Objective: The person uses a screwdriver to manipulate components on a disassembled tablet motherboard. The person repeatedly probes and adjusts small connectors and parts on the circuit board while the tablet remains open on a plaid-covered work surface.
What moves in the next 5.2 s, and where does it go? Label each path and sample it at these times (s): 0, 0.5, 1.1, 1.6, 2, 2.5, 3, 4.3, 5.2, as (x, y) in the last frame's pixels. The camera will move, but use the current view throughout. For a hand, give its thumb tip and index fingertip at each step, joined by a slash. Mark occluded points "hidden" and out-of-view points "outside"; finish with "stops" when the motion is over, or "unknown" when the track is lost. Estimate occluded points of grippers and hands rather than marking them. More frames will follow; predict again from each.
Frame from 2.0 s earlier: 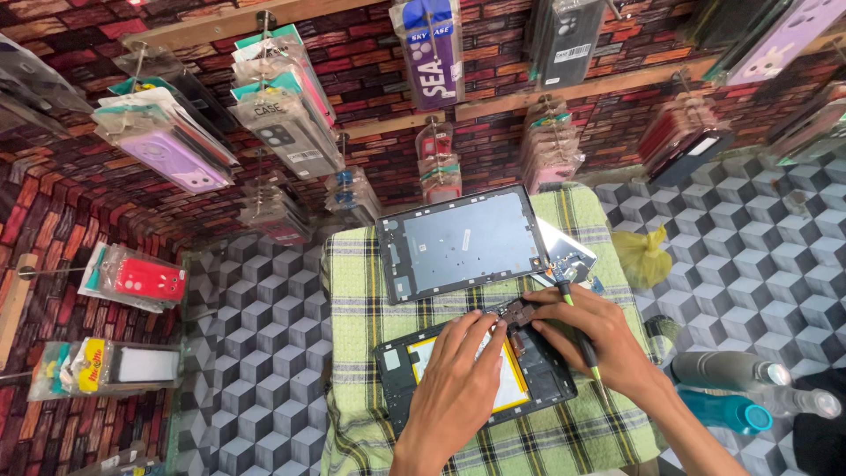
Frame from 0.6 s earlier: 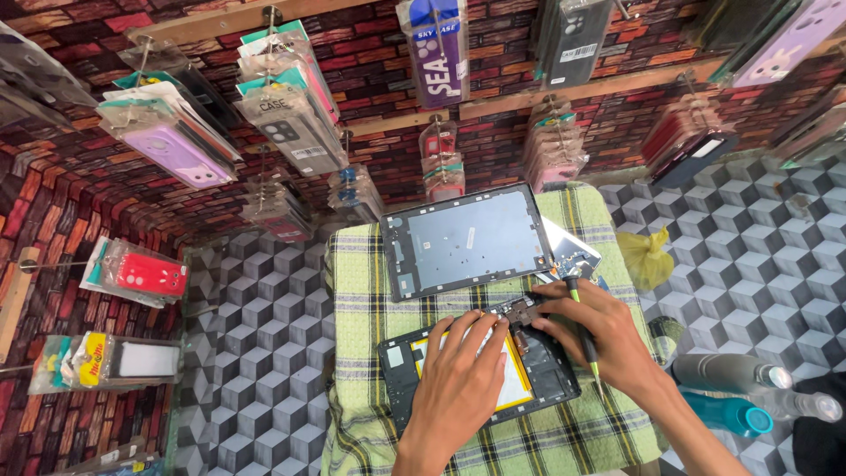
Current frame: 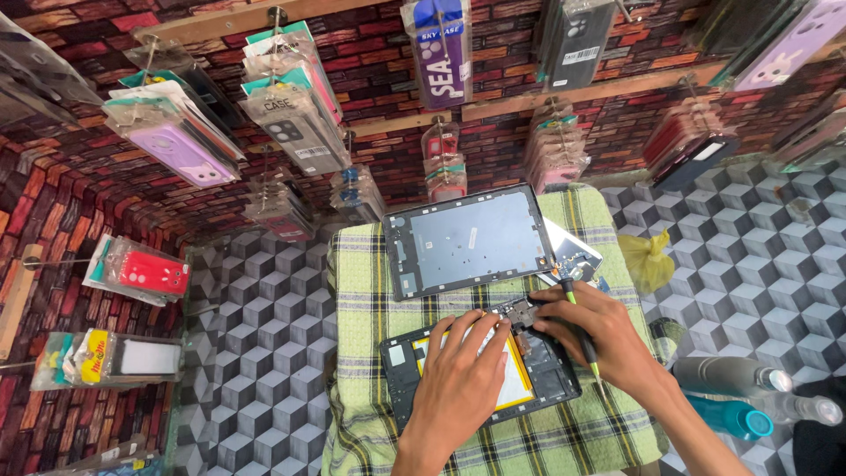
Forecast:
green and black screwdriver: (584, 341) (579, 341) (582, 339) (645, 307) (632, 330) (669, 323) (581, 324) (572, 278) (573, 302)
blue tablet motherboard: (599, 286) (599, 286) (599, 286) (599, 286) (597, 308) (624, 313) (490, 335) (485, 323) (475, 314)
left hand: (503, 359)/(503, 325) (503, 360)/(503, 325) (505, 362)/(505, 327) (506, 363)/(505, 328) (503, 351)/(501, 320) (501, 345)/(510, 300) (500, 362)/(486, 299) (507, 378)/(468, 296) (470, 343)/(471, 305)
right hand: (545, 331)/(541, 316) (553, 343)/(542, 321) (553, 334)/(546, 319) (599, 299)/(622, 287) (581, 331)/(620, 312) (618, 312)/(658, 312) (528, 324)/(568, 320) (546, 290)/(615, 217) (559, 312)/(551, 297)

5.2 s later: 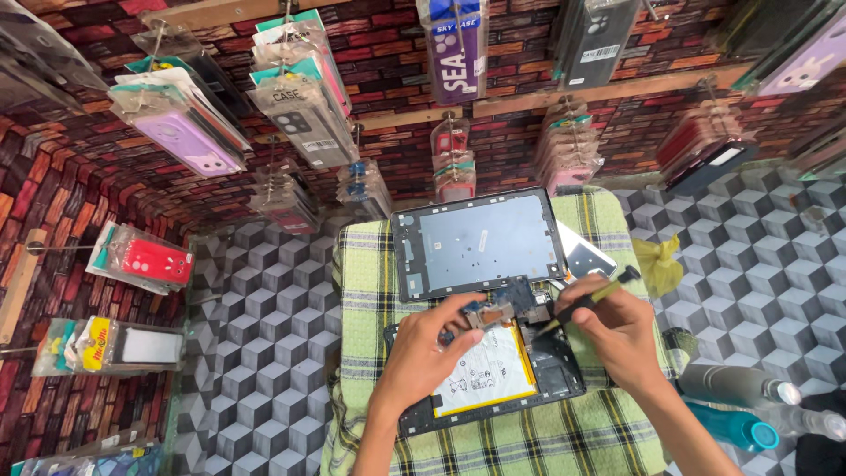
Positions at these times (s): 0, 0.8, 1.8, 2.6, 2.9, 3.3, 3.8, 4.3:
green and black screwdriver: (587, 301) (588, 298) (572, 288) (559, 297) (546, 287) (550, 286) (552, 286) (585, 283)
left hand: (480, 339)/(482, 301) (489, 346)/(498, 300) (491, 336)/(494, 294) stops
right hand: (572, 311)/(564, 295) (573, 306)/(626, 255) (562, 297)/(603, 251) (546, 307)/(582, 264) (535, 296)/(569, 253) (538, 293)/(577, 250) (540, 291)/(580, 249) (572, 290)/(617, 247)

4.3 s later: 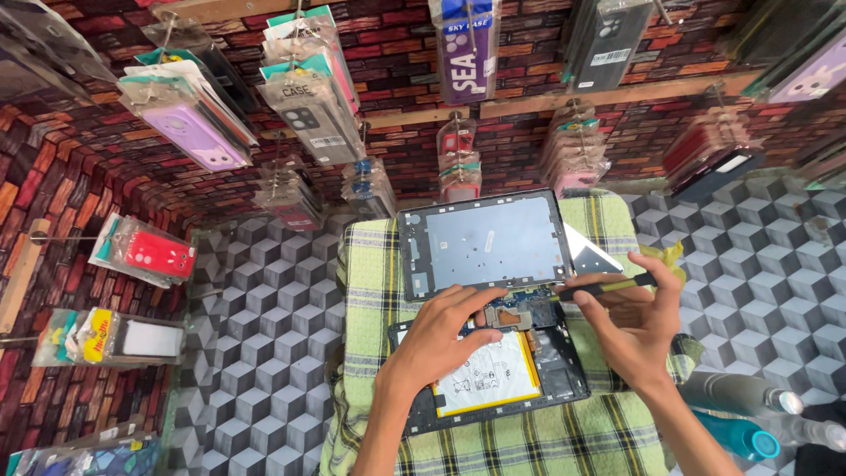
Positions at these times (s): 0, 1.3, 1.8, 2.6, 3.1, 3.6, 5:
green and black screwdriver: (595, 288) (596, 299) (612, 291) (615, 288) (605, 291) (637, 291) (608, 287)
blue tablet motherboard: (509, 311) (516, 310) (518, 309) (518, 310) (513, 311) (500, 307) (498, 325)
left hand: (499, 339)/(503, 289) (502, 340)/(506, 292) (503, 339)/(506, 291) (502, 338)/(507, 292) (501, 339)/(506, 293) (480, 316)/(492, 302) (477, 331)/(489, 322)
right hand: (581, 294)/(629, 252) (581, 303)/(619, 263) (596, 297)/(641, 260) (595, 291)/(650, 255) (588, 297)/(641, 256) (615, 291)/(681, 255) (594, 293)/(641, 245)

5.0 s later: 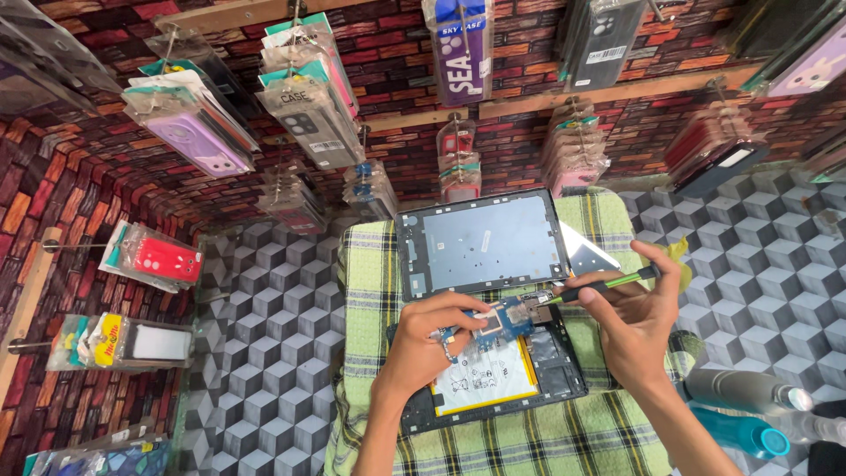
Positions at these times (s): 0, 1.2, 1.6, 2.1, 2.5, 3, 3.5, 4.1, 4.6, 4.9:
green and black screwdriver: (599, 286) (559, 328) (567, 330) (566, 344) (552, 384) (577, 356) (582, 331) (559, 291) (546, 283) (543, 281)
blue tablet motherboard: (490, 325) (493, 328) (492, 328) (492, 328) (496, 328) (492, 321) (488, 307) stops
left hand: (470, 331)/(481, 323) (472, 342)/(494, 319) (472, 342)/(494, 319) (470, 343)/(493, 321) (465, 340)/(491, 319) (479, 335)/(492, 311) (474, 313)/(472, 302) (465, 305)/(468, 298) stops
right hand: (585, 292)/(630, 244) (549, 339)/(582, 298) (558, 339)/(597, 305) (544, 346)/(583, 325) (556, 392)/(533, 353) (554, 353)/(595, 346) (563, 332)/(616, 309) (545, 296)/(581, 255) (531, 291)/(568, 239) (529, 286)/(568, 241)

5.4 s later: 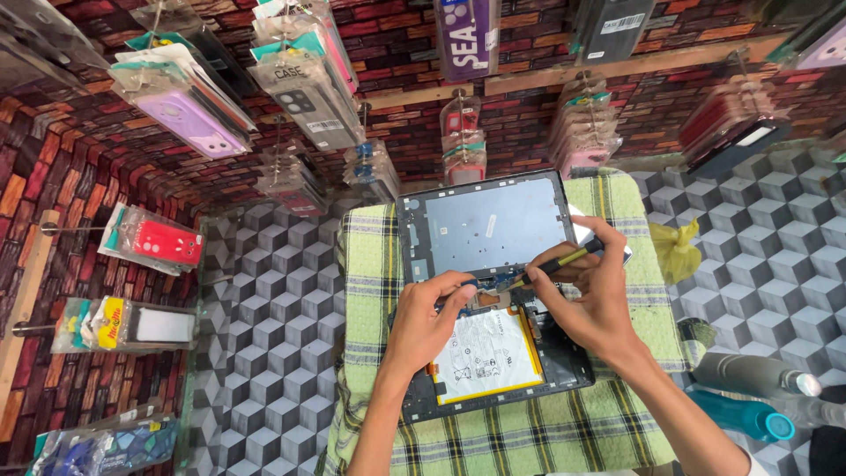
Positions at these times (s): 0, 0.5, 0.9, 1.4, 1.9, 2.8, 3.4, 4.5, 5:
green and black screwdriver: (553, 266) (557, 269) (568, 269) (577, 277) (574, 278) (545, 332) (536, 338) (523, 347) (526, 346)
left hand: (472, 288)/(471, 281) (471, 288)/(472, 282) (470, 287)/(471, 282) (471, 289)/(472, 267) (481, 305)/(482, 273) (473, 291)/(482, 270) (469, 287)/(480, 270) stops
right hand: (535, 273)/(575, 221) (540, 277)/(585, 224) (551, 276)/(600, 224) (555, 282)/(606, 234) (555, 282)/(598, 239) (532, 334)/(524, 316) (524, 340)/(515, 319) (520, 353)/(507, 332) (518, 350)/(508, 327)

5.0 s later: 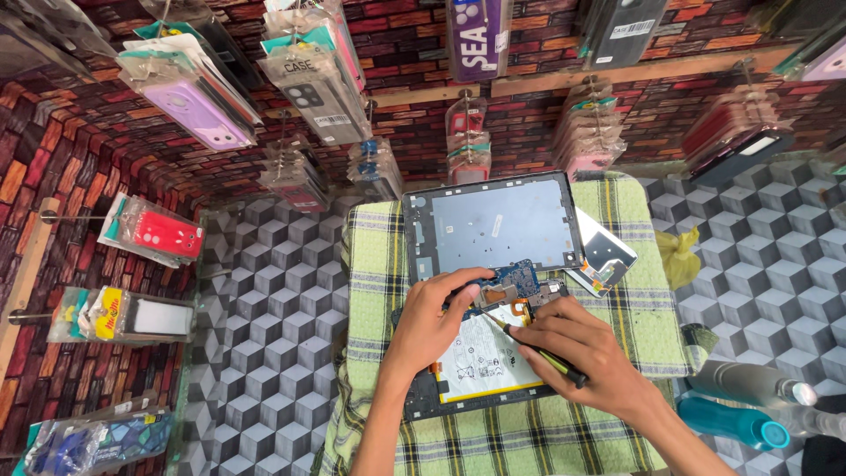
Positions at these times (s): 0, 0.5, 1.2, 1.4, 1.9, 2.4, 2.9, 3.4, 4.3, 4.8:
green and black screwdriver: (534, 349) (527, 353) (513, 354) (517, 357) (516, 357) (512, 354) (516, 360) (523, 363) (602, 324) (598, 319)
left hand: (477, 287)/(489, 271) (476, 288)/(487, 271) (477, 286)/(488, 271) (476, 287)/(488, 272) (467, 273)/(486, 257) (453, 268)/(491, 277) (456, 268)/(492, 279) (484, 300)/(494, 278) stops
right hand: (526, 352)/(517, 329) (521, 359)/(510, 338) (507, 366)/(497, 340) (510, 367)/(497, 341) (507, 371)/(495, 343) (506, 371)/(492, 341) (515, 370)/(498, 344) (519, 375)/(502, 347) (594, 323)/(583, 302) (590, 318)/(579, 300)

